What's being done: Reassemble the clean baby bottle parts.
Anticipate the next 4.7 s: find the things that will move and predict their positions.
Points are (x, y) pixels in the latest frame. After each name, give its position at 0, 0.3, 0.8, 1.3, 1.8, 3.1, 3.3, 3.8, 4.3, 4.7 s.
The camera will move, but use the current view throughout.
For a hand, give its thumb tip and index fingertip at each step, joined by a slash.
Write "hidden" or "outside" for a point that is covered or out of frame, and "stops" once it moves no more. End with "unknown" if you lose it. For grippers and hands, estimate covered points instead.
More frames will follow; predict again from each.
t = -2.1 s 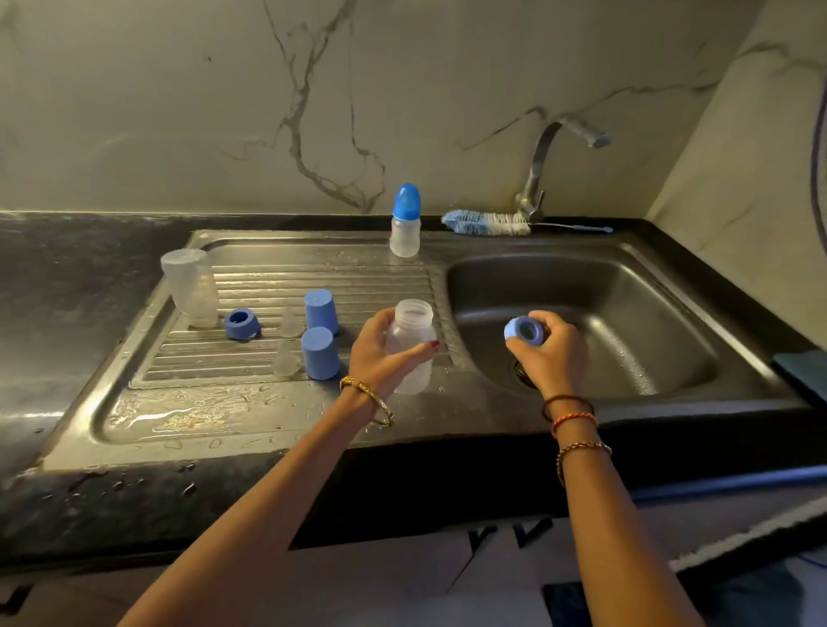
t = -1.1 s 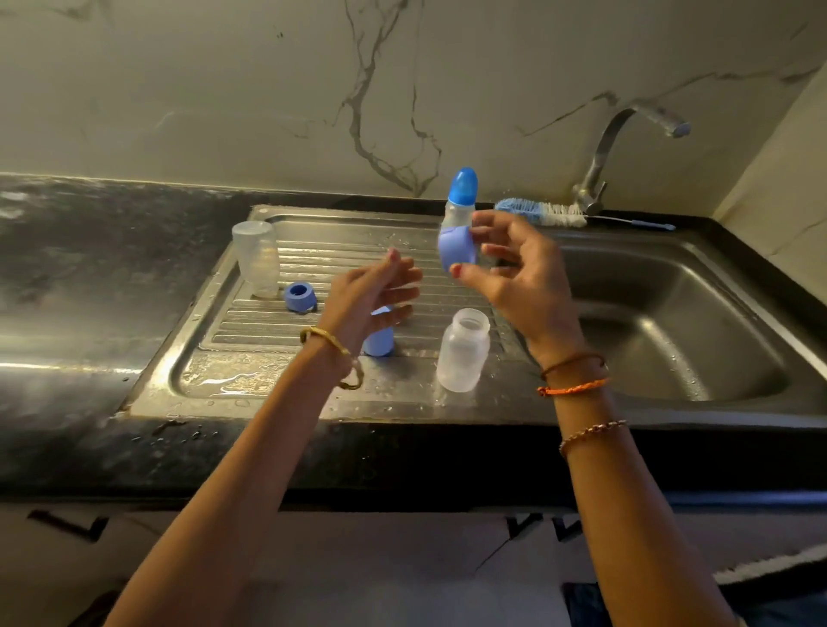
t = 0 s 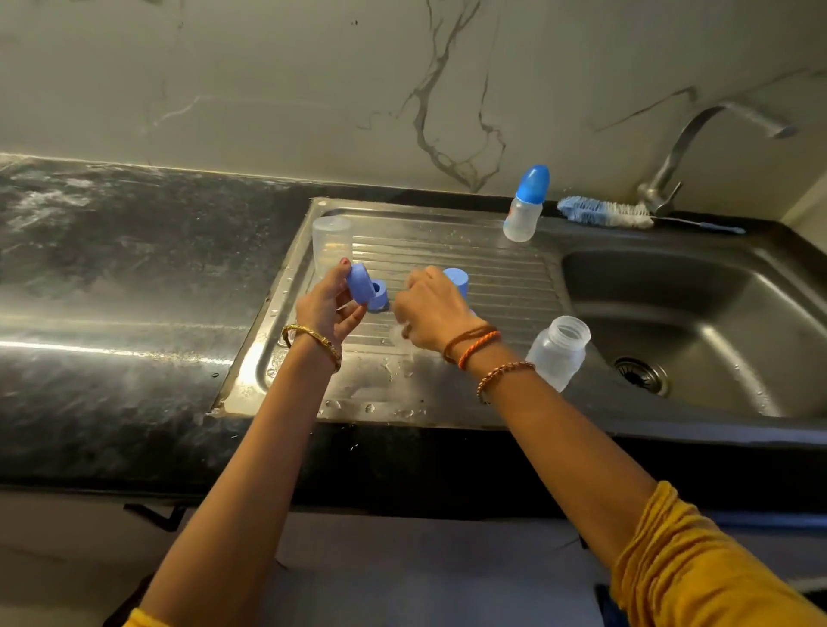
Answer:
blue screw ring: (360, 283) (442, 246) (686, 298) (720, 333) (726, 325) (674, 341) (664, 330) (642, 315) (646, 318) (659, 319)
clear silicone nipple: hidden (581, 194) (720, 328) (823, 329) (746, 326) (681, 343) (671, 331) (649, 315) (654, 319) (666, 320)
left hand: (350, 261)/(354, 271) (428, 221)/(434, 230) (691, 276)/(701, 273) (739, 306)/(725, 322) (731, 301)/(733, 311) (675, 333)/(677, 327) (660, 321)/(658, 312) (631, 306)/(637, 296) (638, 308)/(641, 304) (653, 316)/(663, 299)
right hand: (399, 312)/(397, 301) (579, 189)/(573, 174) (725, 335)/(724, 303) (812, 315)/(824, 301) (745, 322)/(751, 305) (677, 340)/(672, 328) (672, 325)/(662, 318) (646, 307)/(646, 304) (650, 311)/(646, 307) (660, 321)/(653, 310)

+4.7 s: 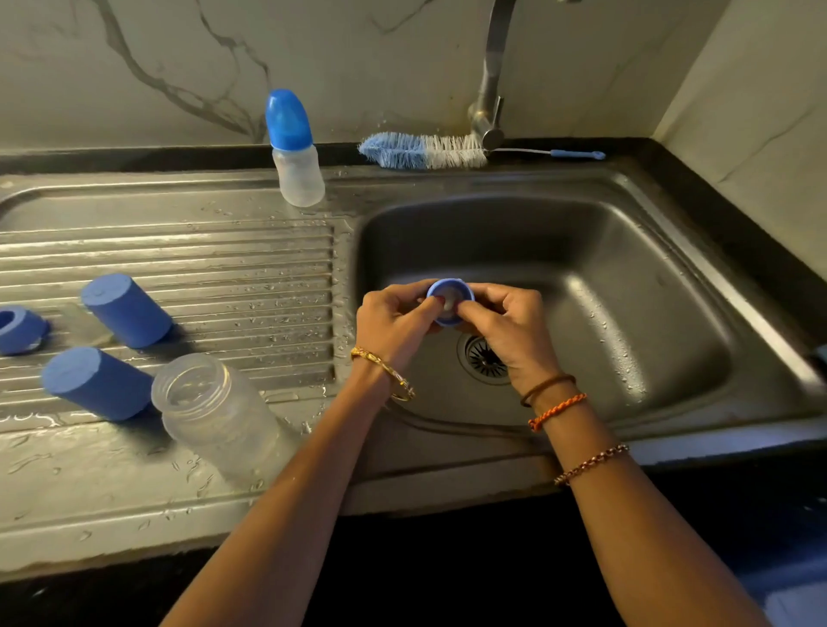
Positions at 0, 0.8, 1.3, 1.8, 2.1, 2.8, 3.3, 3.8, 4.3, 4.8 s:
blue screw ring: (450, 301) (446, 292) (446, 288) (456, 300) (462, 299) (459, 309) (458, 313) (435, 285) (484, 304) (482, 334)
clear silicone nipple: (450, 304) (449, 292) (447, 289) (457, 301) (463, 300) (462, 310) (459, 314) (438, 289) (473, 308) (514, 330)
left hand: (438, 300)/(446, 273) (446, 290)/(448, 274) (443, 275)/(449, 266) (458, 293)/(458, 274) (461, 302)/(463, 277) (461, 313)/(464, 281) (468, 308)/(468, 291) (441, 291)/(445, 257) (483, 300)/(479, 281) (457, 303)/(454, 275)
right hand: (452, 303)/(448, 287) (467, 326)/(444, 279) (463, 314)/(450, 282) (441, 302)/(455, 289) (448, 298)/(460, 288) (455, 318)/(457, 306) (451, 319)/(458, 303) (464, 290)/(446, 279) (489, 318)/(482, 293) (472, 348)/(485, 311)

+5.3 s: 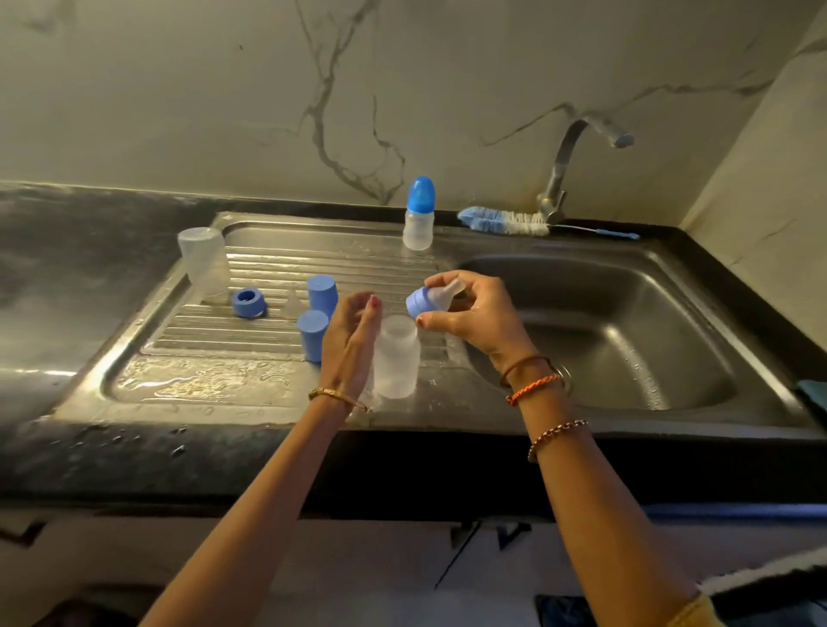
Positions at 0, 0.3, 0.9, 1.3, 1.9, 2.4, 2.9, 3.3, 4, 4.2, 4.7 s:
clear baby bottle body: (397, 358) (394, 363) (393, 365) (394, 366) (395, 364) (394, 366) (394, 365) (396, 366) (383, 366) (306, 356) (261, 349)
blue screw ring: (421, 303) (399, 326) (401, 325) (400, 330) (403, 331) (399, 327) (399, 328) (397, 330) (393, 333) (312, 322) (258, 317)
clear silicone nipple: (446, 292) (412, 310) (406, 310) (404, 310) (406, 311) (403, 311) (403, 311) (402, 313) (399, 316) (314, 298) (254, 295)
left hand: (374, 299)/(378, 294) (418, 366)/(393, 329) (416, 367)/(391, 336) (416, 367)/(390, 338) (414, 370)/(389, 339) (415, 372)/(384, 344) (415, 375)/(385, 346) (413, 377)/(386, 346) (405, 381)/(375, 346) (334, 366)/(297, 326) (290, 353)/(259, 332)
right hand: (416, 319)/(425, 286) (392, 341)/(393, 304) (367, 336)/(401, 304) (399, 332)/(422, 295) (409, 352)/(426, 297) (366, 338)/(409, 322) (371, 340)/(404, 322) (390, 343)/(384, 318) (386, 311)/(394, 316) (388, 289)/(380, 286) (332, 342)/(325, 318)

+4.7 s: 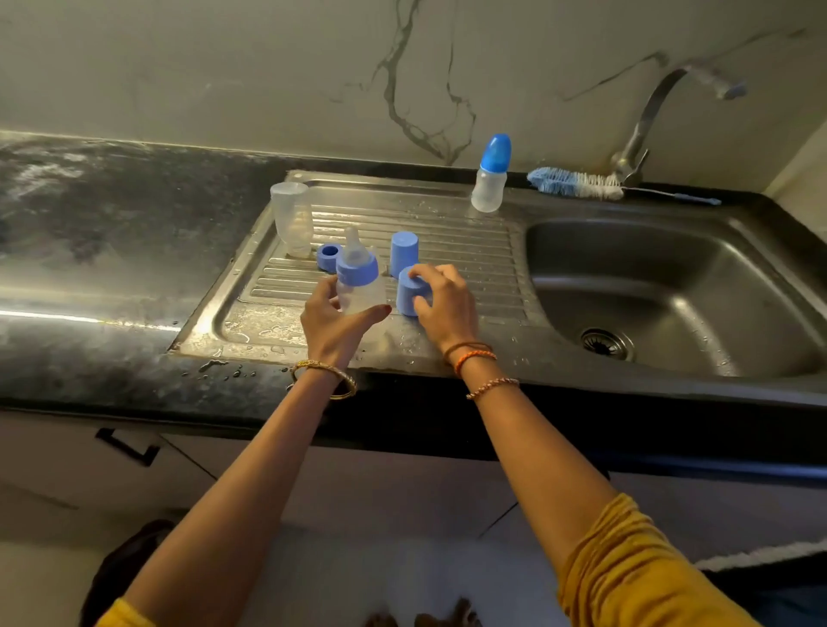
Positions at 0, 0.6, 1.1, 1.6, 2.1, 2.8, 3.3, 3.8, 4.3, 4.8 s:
clear baby bottle body: (362, 299) (392, 299) (482, 288) (484, 272) (479, 270) (510, 266) (523, 209) (456, 181) (448, 185) (448, 183)
blue screw ring: (357, 269) (388, 271) (485, 258) (513, 264) (509, 267) (531, 257) (523, 178) (460, 161) (449, 168) (450, 167)
clear silicone nipple: (354, 247) (385, 249) (490, 235) (535, 259) hidden hidden hidden hidden hidden hidden
blue bottle cap: (411, 292) (445, 296) (625, 217) (586, 250) (550, 266) (565, 242) (526, 141) (465, 136) (452, 147) (453, 146)
left hand: (386, 304)/(355, 283) (416, 307)/(384, 288) (501, 301)/(473, 271) (484, 299)/(476, 246) (481, 303)/(479, 244) (522, 291)/(502, 241) (528, 206)/(523, 188) (467, 178)/(459, 167) (449, 181)/(450, 175) (448, 187)/(448, 175)
right hand: (421, 296)/(413, 273) (439, 299)/(445, 277) (636, 219)/(632, 210) (603, 247)/(606, 229) (548, 272)/(561, 242) (567, 215)/(573, 232) (526, 225)/(532, 202) (463, 185)/(469, 180) (465, 200)/(461, 190) (460, 198)/(459, 188)

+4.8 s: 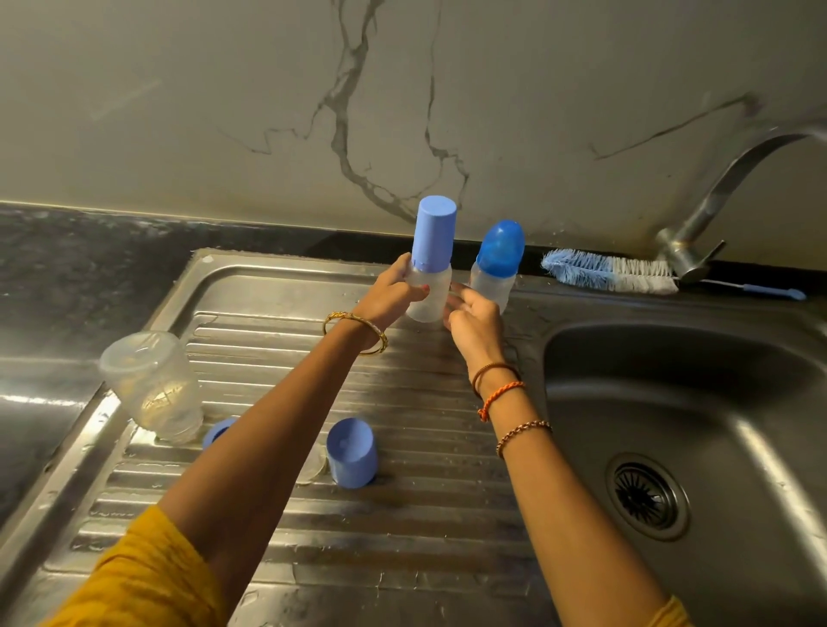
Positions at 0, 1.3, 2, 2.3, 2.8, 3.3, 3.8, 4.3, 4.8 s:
clear baby bottle body: (154, 385) (154, 385) (308, 416) (738, 571) outside (51, 505) (97, 479) (267, 519) (365, 559)
blue screw ring: (217, 430) (217, 430) (217, 430) (217, 430) (217, 430) (217, 430) (222, 467) (455, 534) (508, 581)
left hand: (427, 294)/(428, 268) (57, 383)/(104, 378) (122, 388)/(154, 411) (365, 537)/(371, 577) outside (64, 516)/(42, 453) (113, 491)/(100, 435) (302, 565)/(266, 482) outside/(349, 505)
right hand: (446, 307)/(444, 286) (108, 397)/(146, 302) (275, 427)/(349, 321) (678, 593)/(774, 558) outside/(318, 584) (215, 475)/(212, 420) (188, 497)/(212, 456) (469, 584)/(439, 559) outside/(511, 598)

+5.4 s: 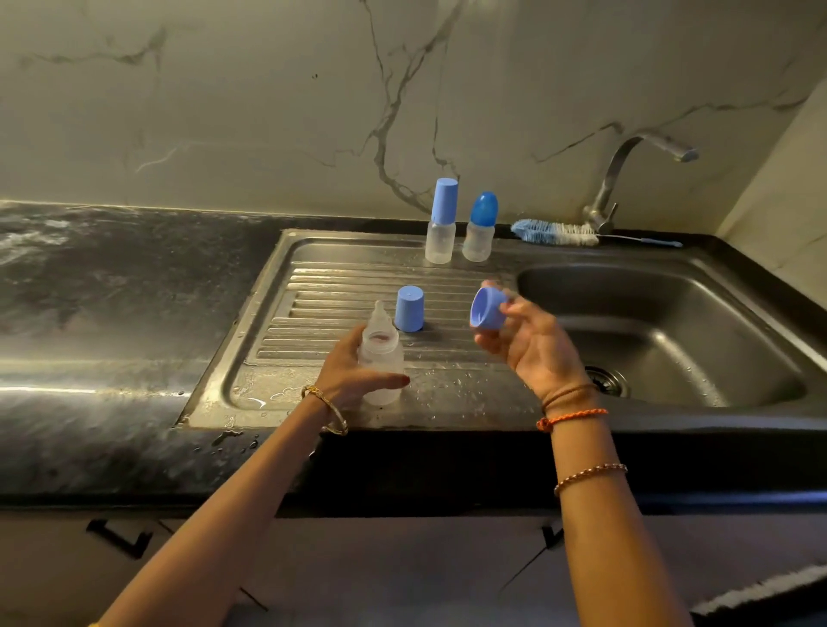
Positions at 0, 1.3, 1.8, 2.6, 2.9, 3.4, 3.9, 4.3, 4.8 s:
blue screw ring: (488, 309) (344, 266) (397, 230) (538, 321) (547, 326) (563, 334) (571, 338) (570, 345) (561, 346)
clear silicone nipple: (379, 314) (378, 318) (432, 247) (577, 323) (570, 336) (563, 340) (574, 338) (572, 347) (563, 348)
left hand: (407, 380)/(389, 333) (331, 251)/(344, 269) (393, 209)/(397, 228) (554, 301)/(552, 308) (561, 311)/(564, 319) (570, 310)/(574, 323) (572, 332)/(591, 332) (564, 339)/(579, 331) (550, 336)/(559, 326)
right hand: (490, 308)/(478, 290) (364, 308)/(370, 299) (435, 238)/(432, 231) (586, 319)/(587, 298) (580, 319)/(571, 318) (570, 335)/(570, 325) (580, 327)/(585, 316) (575, 339)/(574, 328) (563, 343)/(561, 332)

